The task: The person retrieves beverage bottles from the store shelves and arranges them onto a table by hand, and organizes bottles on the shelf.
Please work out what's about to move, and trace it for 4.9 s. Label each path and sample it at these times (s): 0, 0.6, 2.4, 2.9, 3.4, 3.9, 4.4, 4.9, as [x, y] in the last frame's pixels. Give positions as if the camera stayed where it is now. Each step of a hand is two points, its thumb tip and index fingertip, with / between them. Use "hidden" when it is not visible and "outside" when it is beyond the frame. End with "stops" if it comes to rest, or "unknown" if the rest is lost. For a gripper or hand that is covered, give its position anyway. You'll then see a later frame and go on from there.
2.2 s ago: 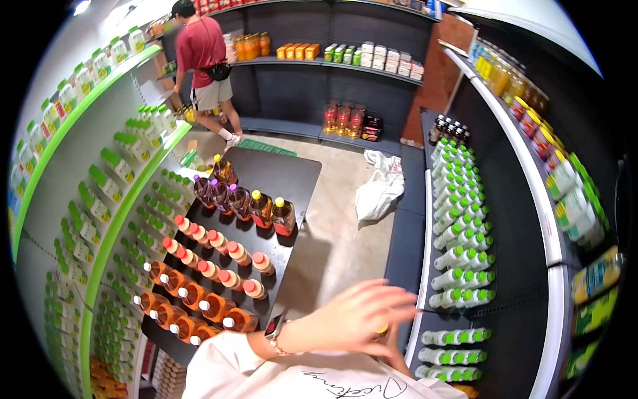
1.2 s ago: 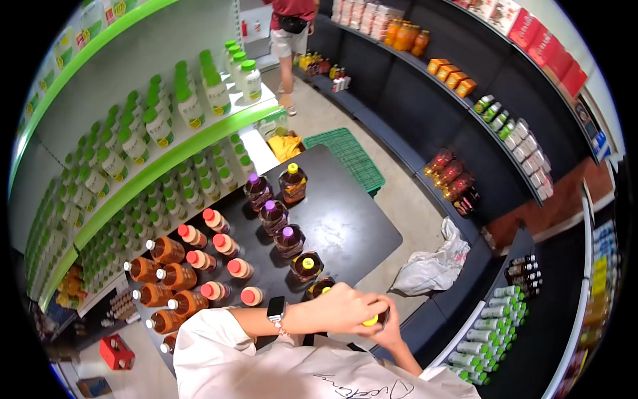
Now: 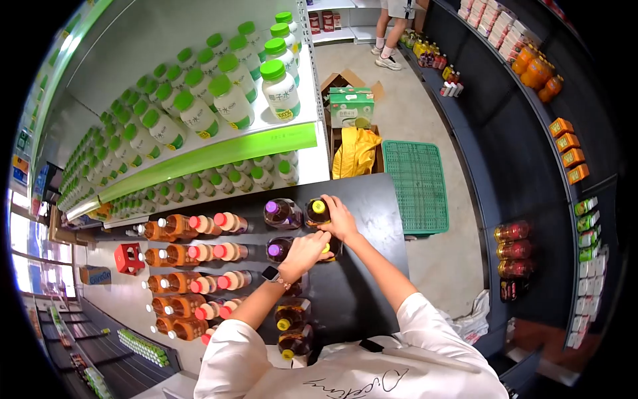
left hand: [331, 255]/[325, 240] [334, 277]/[321, 242] outside outside outside unknown
right hand: [320, 228]/[324, 195] [361, 274]/[365, 260] [324, 382]/[313, 371] outside/[305, 393] outside unknown

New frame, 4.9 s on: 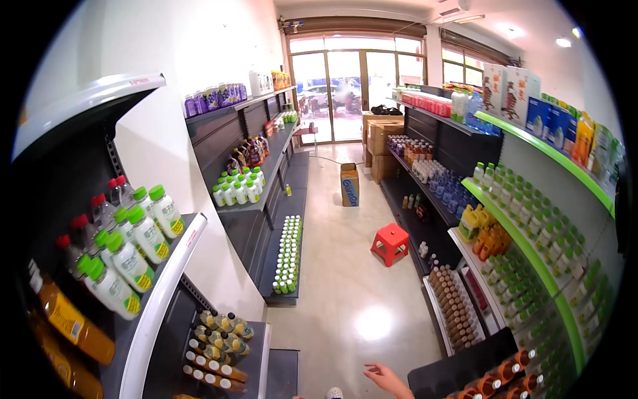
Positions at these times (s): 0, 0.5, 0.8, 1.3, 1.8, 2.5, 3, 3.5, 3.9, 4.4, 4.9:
purple-capped iced tea bottle: hidden hidden [256, 153] [256, 153] [256, 153] [256, 152] [279, 161] [303, 188] [323, 195] [316, 236] [307, 284]
left hand: [310, 397]/[312, 397] [315, 343]/[315, 345] [315, 296]/[314, 299] [314, 200]/[314, 200] [288, 156]/[283, 156] [262, 148]/[249, 147] [283, 152]/[272, 152] [304, 173]/[301, 178] [323, 187]/[325, 192] [314, 221]/[319, 232] [305, 267]/[310, 285]
right hand: [364, 374]/[367, 365] [358, 309]/[359, 308] [363, 240]/[364, 239] [339, 206]/[339, 206] [307, 170]/[308, 170] [266, 155]/[262, 149] [284, 167]/[272, 164] [304, 190]/[296, 196] [324, 192]/[316, 200] [317, 231]/[309, 243] [307, 276]/[301, 296]

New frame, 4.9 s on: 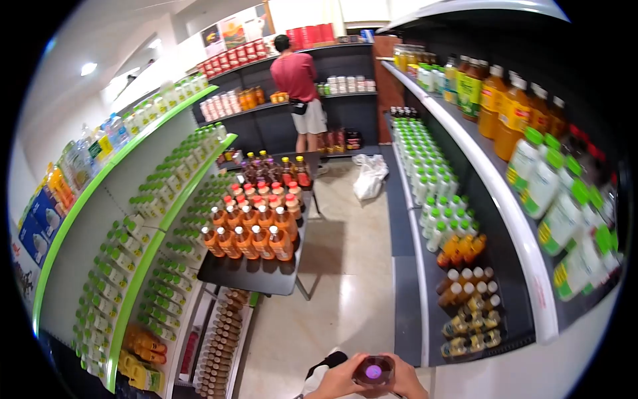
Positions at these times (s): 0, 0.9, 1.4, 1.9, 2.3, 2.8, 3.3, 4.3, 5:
purple-capped iced tea bottle: [374, 371] [360, 232] [368, 183] [353, 168] [329, 153] [307, 161] [284, 169] stops
left hand: [374, 385]/[369, 356] [350, 216]/[348, 196] [362, 162]/[359, 149] [346, 141]/[341, 142] [321, 129]/[316, 130] [299, 135]/[294, 137] [280, 144]/[276, 145] [278, 147]/[273, 148] [288, 152]/[277, 154]
right hand: [373, 383]/[383, 356] [355, 225]/[361, 205] [364, 173]/[367, 161] [350, 158]/[349, 151] [325, 147]/[324, 140] [307, 152]/[300, 149] [285, 151]/[280, 155] [284, 156]/[279, 160] [271, 155]/[265, 153]

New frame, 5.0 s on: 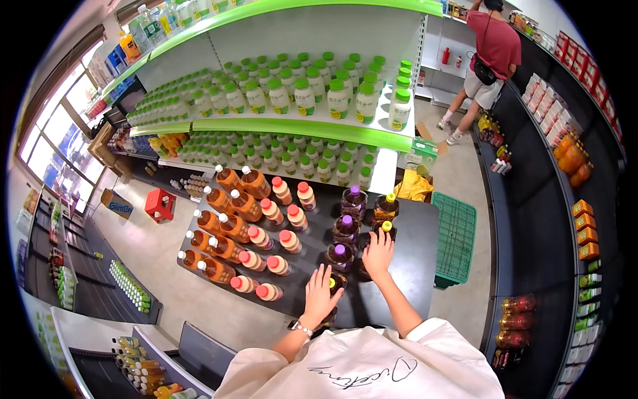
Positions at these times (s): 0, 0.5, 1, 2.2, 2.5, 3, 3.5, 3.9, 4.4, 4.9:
left hand: [341, 290]/[330, 268] [343, 296]/[338, 272] [342, 294]/[338, 275] stops
right hand: [368, 247]/[373, 233] [367, 249]/[368, 245] [365, 249]/[368, 247] [388, 304]/[400, 296] [391, 301]/[407, 288] [394, 304]/[398, 300] [394, 301]/[398, 296] [393, 291]/[398, 284] [381, 311]/[381, 317] [385, 307]/[384, 311]

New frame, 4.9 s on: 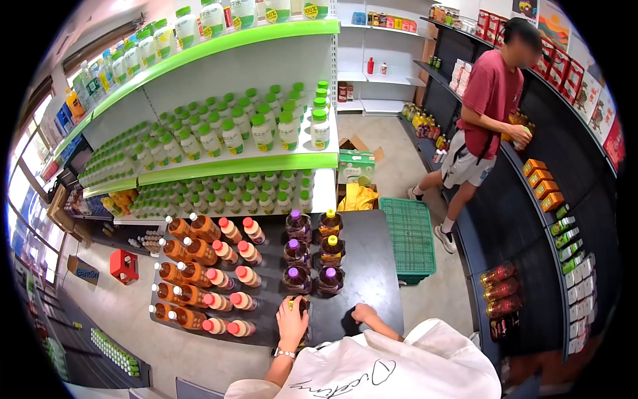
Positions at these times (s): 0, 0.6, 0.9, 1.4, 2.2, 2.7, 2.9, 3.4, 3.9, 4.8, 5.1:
left hand: [306, 313]/[300, 298] [305, 316]/[295, 296] [300, 343]/[278, 320] [250, 381]/[231, 367] [182, 374]/[177, 366] [149, 363]/[145, 358] [147, 361]/[146, 358] [104, 335]/[104, 333] [96, 333]/[98, 333] [55, 302]/[55, 301] [44, 307]/[43, 309]
right hand: [355, 316]/[356, 320] [329, 326]/[342, 331] [283, 345]/[299, 348] [220, 384]/[236, 383] [134, 299]/[133, 283] [82, 328]/[85, 327] [88, 360]/[95, 359] [79, 321]/[84, 321] [74, 316]/[76, 314] [57, 296]/[59, 296] [50, 302]/[52, 302]

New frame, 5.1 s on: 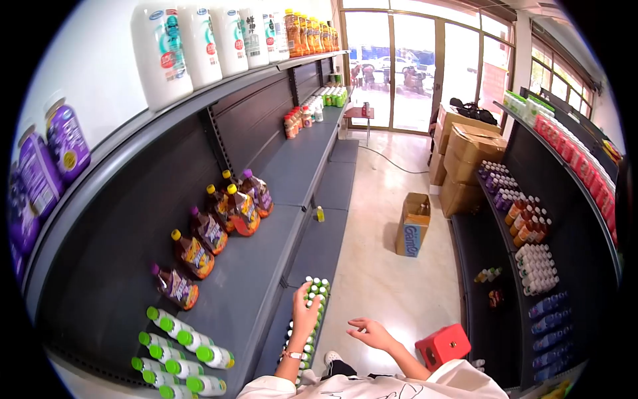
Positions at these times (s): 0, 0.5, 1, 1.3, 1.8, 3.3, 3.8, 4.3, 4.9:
yellow-capped iced tea bottle: [242, 210] [242, 210] [248, 214] [272, 249] [328, 368] hidden hidden hidden hidden
left hand: [319, 299]/[310, 286] [260, 225]/[232, 219] [257, 213]/[234, 211] [284, 243]/[255, 243] [341, 355]/[317, 381] unknown
right hand: [349, 334]/[350, 324] [288, 249]/[284, 239] [271, 226]/[262, 207] [288, 256]/[263, 239] [341, 358]/[315, 372] unknown

